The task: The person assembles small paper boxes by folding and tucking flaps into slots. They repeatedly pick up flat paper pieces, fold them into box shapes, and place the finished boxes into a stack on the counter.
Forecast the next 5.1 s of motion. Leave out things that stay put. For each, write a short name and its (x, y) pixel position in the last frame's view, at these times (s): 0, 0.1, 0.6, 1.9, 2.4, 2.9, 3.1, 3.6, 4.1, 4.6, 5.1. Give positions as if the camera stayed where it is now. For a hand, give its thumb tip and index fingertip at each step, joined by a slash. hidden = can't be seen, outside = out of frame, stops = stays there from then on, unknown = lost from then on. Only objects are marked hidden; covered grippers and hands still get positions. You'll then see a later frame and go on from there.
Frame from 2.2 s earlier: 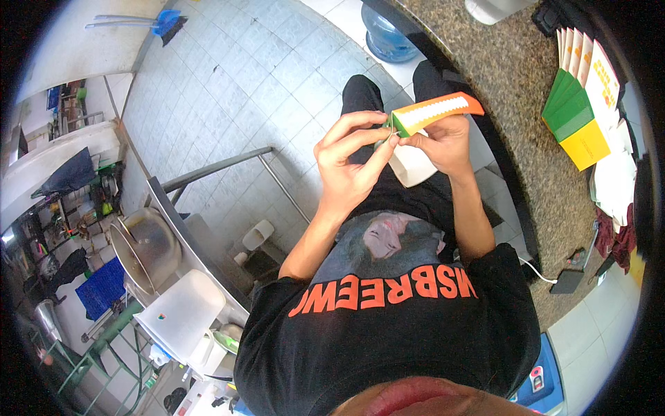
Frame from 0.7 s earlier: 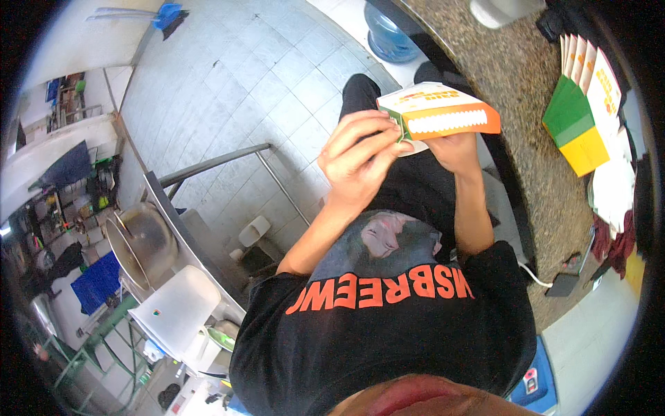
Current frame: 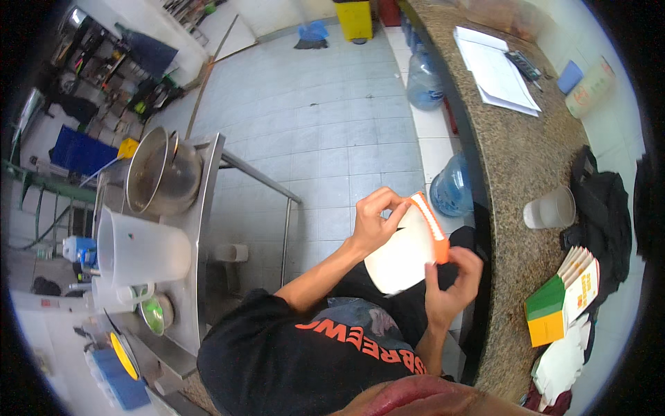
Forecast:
printed paper box (white, orange, green, yellow): (409, 245) (415, 246) (423, 240) (409, 236) (422, 210) (418, 230) (410, 254) (399, 287) (406, 287) (418, 279) (423, 285)
left hand: (405, 203)/(403, 204) (405, 204)/(404, 204) (432, 237)/(432, 237) (417, 248)/(423, 245) (419, 233)/(422, 226) (409, 234)/(414, 239) (415, 254)/(424, 257) (401, 251)/(404, 251) (393, 257)/(397, 262) (400, 250)/(409, 255) (407, 257)/(416, 262)
right hand: (432, 265)/(451, 259) (448, 253)/(455, 249) (442, 243)/(445, 244) (432, 257)/(435, 249) (420, 258)/(427, 232) (413, 248)/(431, 230) (421, 253)/(428, 242) (424, 263)/(422, 265) (425, 276)/(419, 276) (443, 275)/(424, 277) (448, 288)/(432, 290)

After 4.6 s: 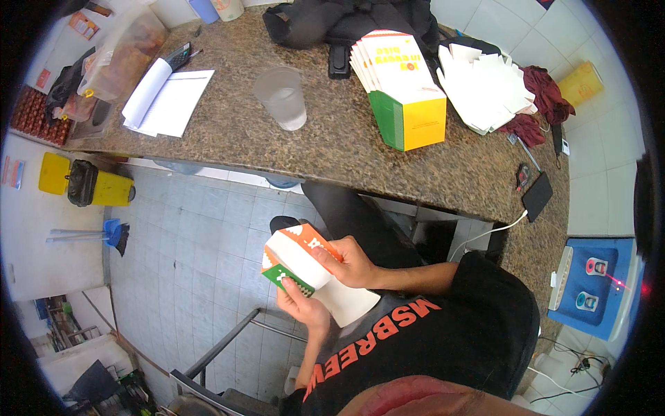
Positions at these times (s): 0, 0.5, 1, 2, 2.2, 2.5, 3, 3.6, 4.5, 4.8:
printed paper box (white, orange, green, yellow): (315, 272) (322, 270) (322, 204) (399, 83) (388, 82) (383, 81) (406, 79) (405, 82) (414, 87) (414, 87)
printed paper box (white, orange, green, yellow): hidden hidden hidden hidden hidden hidden (475, 82) (465, 91) (287, 197) (214, 222)
left hand: (281, 283)/(293, 270) (290, 278)/(303, 264) (286, 213)/(304, 205) (381, 108)/(374, 90) (371, 106)/(365, 93) (382, 111)/(374, 95) (415, 140)/(409, 104) (419, 146)/(411, 106) (258, 243)/(249, 236) (237, 248)/(241, 241)
right hand: (313, 251)/(314, 265) (328, 250)/(330, 260) (383, 204)/(343, 206) (402, 114)/(420, 86) (382, 103)/(402, 85) (374, 93)/(392, 82) (451, 109)/(461, 91) (465, 94)/(470, 92) (354, 82)/(350, 74) (285, 276)/(270, 251)

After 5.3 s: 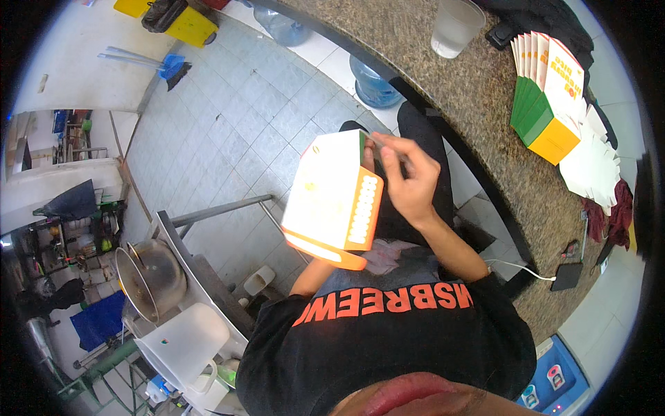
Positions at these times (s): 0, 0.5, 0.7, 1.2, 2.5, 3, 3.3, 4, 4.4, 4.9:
printed paper box (white, orange, green, yellow): (332, 196) (336, 142) (324, 148) (317, 169) (323, 173) (349, 164) (334, 166) (346, 173) (332, 194) (330, 201)
left hand: (368, 152)/(362, 142) (346, 148)/(340, 134) (355, 147)/(348, 140) (373, 157)/(372, 145) (370, 162)/(363, 148) (369, 178)/(361, 160) (380, 207)/(369, 194) (373, 195)/(373, 199) (378, 202)/(379, 193) (372, 201)/(373, 192)
right hand: (382, 150)/(381, 141) (392, 144)/(385, 133) (385, 147)/(381, 132) (385, 155)/(384, 142) (381, 163)/(373, 147) (378, 169)/(381, 167) (375, 185)/(378, 188) (381, 191)/(381, 193) stops

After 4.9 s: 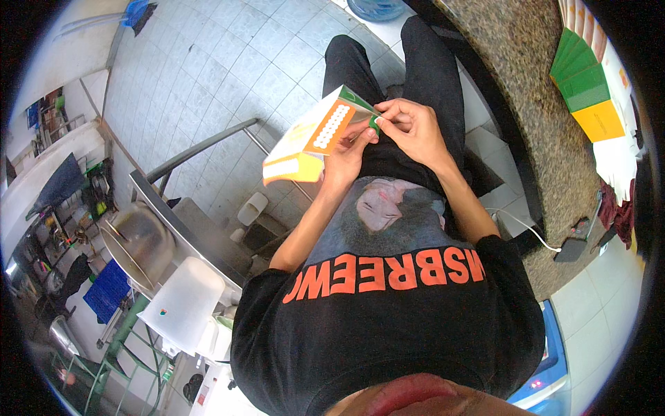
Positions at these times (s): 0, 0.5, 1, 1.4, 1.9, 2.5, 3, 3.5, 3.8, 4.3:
printed paper box (white, orange, green, yellow): (320, 130) (319, 126) (318, 129) (319, 115) (329, 144) (316, 123) (319, 132) (312, 108) (318, 114) (318, 127)
left hand: (372, 130)/(372, 120) (375, 129)/(375, 117) (376, 125)/(374, 116) (366, 115)/(367, 107) (368, 114)/(367, 106) (364, 108)/(361, 101) (362, 105)/(362, 98) (360, 106)/(363, 99) (358, 110)/(357, 101) (361, 97)/(362, 90)
right hand: (379, 122)/(381, 120) (381, 118)/(383, 119) (382, 117)/(378, 113) (382, 118)/(371, 105) (375, 121)/(380, 104) (371, 112)/(377, 105) (370, 111)/(373, 103) (367, 110)/(370, 105) (364, 110)/(365, 102) (373, 102)/(371, 89)

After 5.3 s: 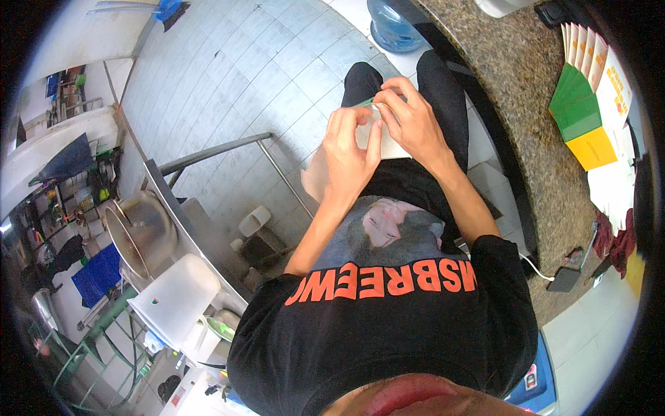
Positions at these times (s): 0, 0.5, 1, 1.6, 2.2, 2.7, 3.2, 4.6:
printed paper box (white, orange, green, yellow): (364, 140) (323, 141) (320, 145) (337, 147) (321, 99) (321, 105) (320, 117) (307, 122)
left hand: (380, 117)/(367, 114) (376, 110)/(372, 104) (372, 107)/(374, 109) (371, 107)/(368, 109) (359, 116)/(358, 111) (357, 135)/(353, 131) (356, 138)/(361, 129) (361, 137)/(363, 132)
right hand: (382, 104)/(384, 99) (383, 103)/(383, 100) (377, 108)/(376, 101) (377, 106)/(375, 103) (380, 112)/(372, 102) (369, 132)/(367, 116) (369, 134)/(366, 124) (363, 140)/(365, 134)

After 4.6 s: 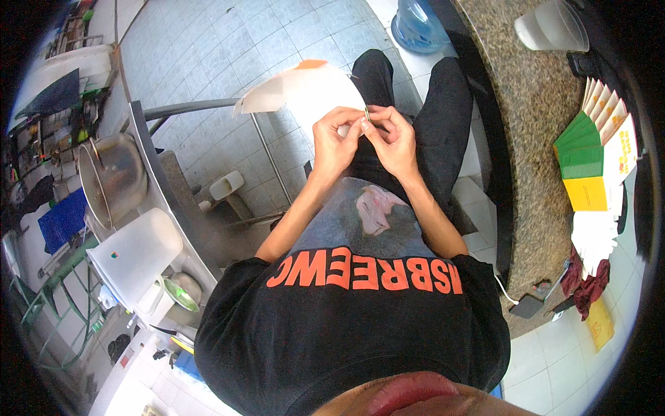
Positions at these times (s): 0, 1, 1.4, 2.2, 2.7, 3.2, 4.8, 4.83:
printed paper box (white, orange, green, yellow): (312, 92) (326, 109) (321, 96) (326, 110) (324, 106) (332, 106) (311, 135) (312, 135)
left hand: (363, 119)/(365, 115) (371, 114)/(371, 109) (368, 118)/(367, 103) (370, 120)/(372, 111) (367, 115)/(372, 111) (365, 113)/(371, 113) (372, 109)/(372, 111) (372, 109)/(372, 111)
right hand: (364, 124)/(368, 118) (377, 117)/(377, 112) (373, 126)/(375, 109) (382, 118)/(384, 115) (376, 120)/(379, 110) (375, 123)/(383, 109) (378, 110)/(376, 105) (378, 110)/(376, 106)

